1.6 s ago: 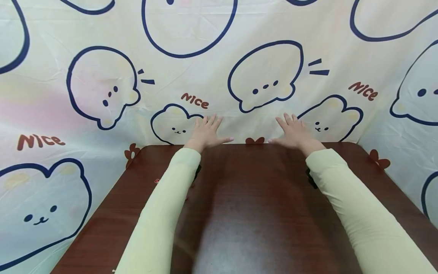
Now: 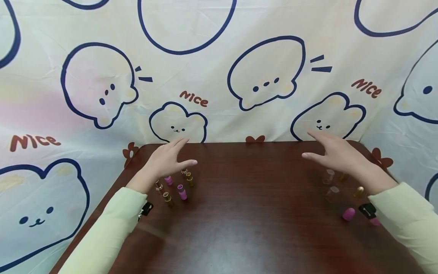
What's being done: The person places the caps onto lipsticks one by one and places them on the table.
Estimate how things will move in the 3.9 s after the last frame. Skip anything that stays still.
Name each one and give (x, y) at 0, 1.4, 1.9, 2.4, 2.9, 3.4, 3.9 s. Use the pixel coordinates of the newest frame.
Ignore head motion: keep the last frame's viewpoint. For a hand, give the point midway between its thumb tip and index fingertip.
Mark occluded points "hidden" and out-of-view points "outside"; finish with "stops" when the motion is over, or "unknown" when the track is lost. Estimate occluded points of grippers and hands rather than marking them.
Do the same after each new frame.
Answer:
pink lipstick tube: (182, 192) (182, 192) (183, 192) (183, 192) (183, 190) (189, 182) (199, 182)
pink lipstick cap: (348, 214) (348, 214) (347, 214) (349, 213) (349, 213) (343, 206) (323, 198)
left hand: (188, 150) (178, 188) (179, 189) (179, 193) (180, 191) (186, 185) (196, 184)
right hand: (300, 143) (333, 193) (337, 208) (339, 215) (341, 216) (333, 210) (312, 202)

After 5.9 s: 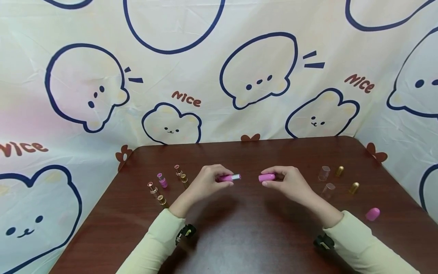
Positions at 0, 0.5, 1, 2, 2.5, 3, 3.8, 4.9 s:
pink lipstick tube: (230, 178) (235, 177) (238, 176) (240, 176) (240, 175) (238, 175) (249, 161) (267, 153)
pink lipstick cap: (267, 177) (259, 176) (257, 175) (254, 176) (255, 174) (252, 175) (262, 160) (273, 147)
left hand: (229, 181) (233, 180) (237, 178) (241, 176) (242, 175) (239, 175) (220, 178) (163, 185)
right hand: (258, 179) (249, 176) (248, 175) (244, 177) (245, 176) (242, 176) (251, 159) (263, 150)

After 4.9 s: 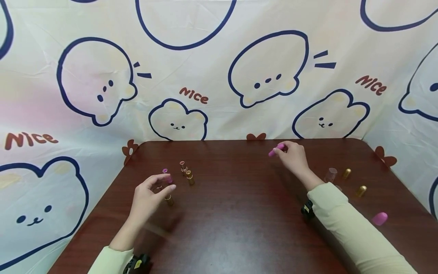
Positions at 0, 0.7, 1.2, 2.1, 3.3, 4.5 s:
pink lipstick tube: (273, 153) (280, 156) stops
gold lipstick tube: (169, 200) (169, 200) (168, 198) (168, 197) (173, 193) (191, 184)
left hand: (169, 181) (162, 193) (163, 200) (165, 200) (169, 197) (185, 190)
right hand: (270, 150) (276, 151) (277, 154) (277, 153) (286, 141) (342, 154)

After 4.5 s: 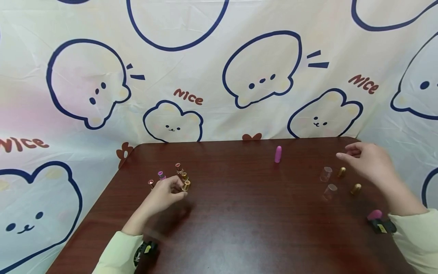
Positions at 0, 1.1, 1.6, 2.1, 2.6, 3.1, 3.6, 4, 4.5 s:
gold lipstick tube: (185, 186) (195, 178) (196, 175) (202, 171) (206, 167) (212, 166) (220, 165) (229, 165) (238, 167)
gold lipstick cap: (356, 189) hidden hidden (358, 180) (340, 164) (319, 159) (291, 162) (275, 166) (264, 167)
left hand: (180, 192) (190, 183) (193, 179) (198, 174) (202, 170) (209, 169) (216, 166) (225, 166) (234, 169)

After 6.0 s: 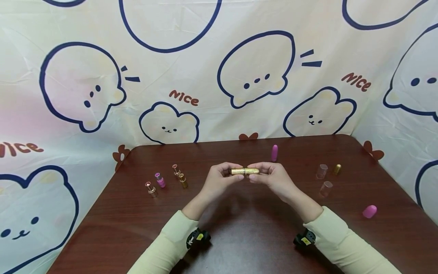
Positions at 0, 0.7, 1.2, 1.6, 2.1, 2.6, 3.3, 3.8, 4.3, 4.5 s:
gold lipstick tube: (239, 172) (237, 172) (246, 167) (259, 158) (269, 157) (279, 158) (278, 164) stops
gold lipstick cap: (252, 171) (250, 172) (259, 165) (271, 157) (280, 154) (286, 153) (283, 157) (279, 157) stops
left hand: (238, 173) (236, 174) (225, 173) (207, 172) (183, 168) (176, 171) (177, 178) (179, 179) stops
right hand: (244, 173) (242, 173) (251, 167) (264, 158) (272, 154) (279, 156) (277, 159) stops

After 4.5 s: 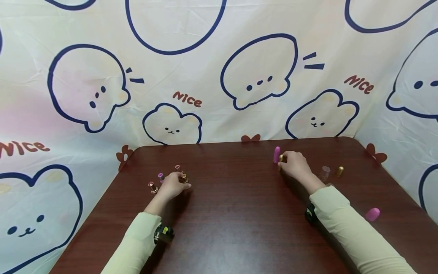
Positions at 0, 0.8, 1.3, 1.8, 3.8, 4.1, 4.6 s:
gold lipstick tube: (185, 179) (186, 179) (186, 178) (189, 176) (200, 171) (201, 169) (205, 168)
gold lipstick cap: (339, 171) (339, 171) (339, 171) (339, 171) hidden (345, 160) (337, 152)
left hand: (183, 182) (182, 183) (183, 184) (186, 182) (196, 176) (197, 175) (200, 171)
right hand: (276, 161) (290, 158) (312, 154) (333, 157) unknown

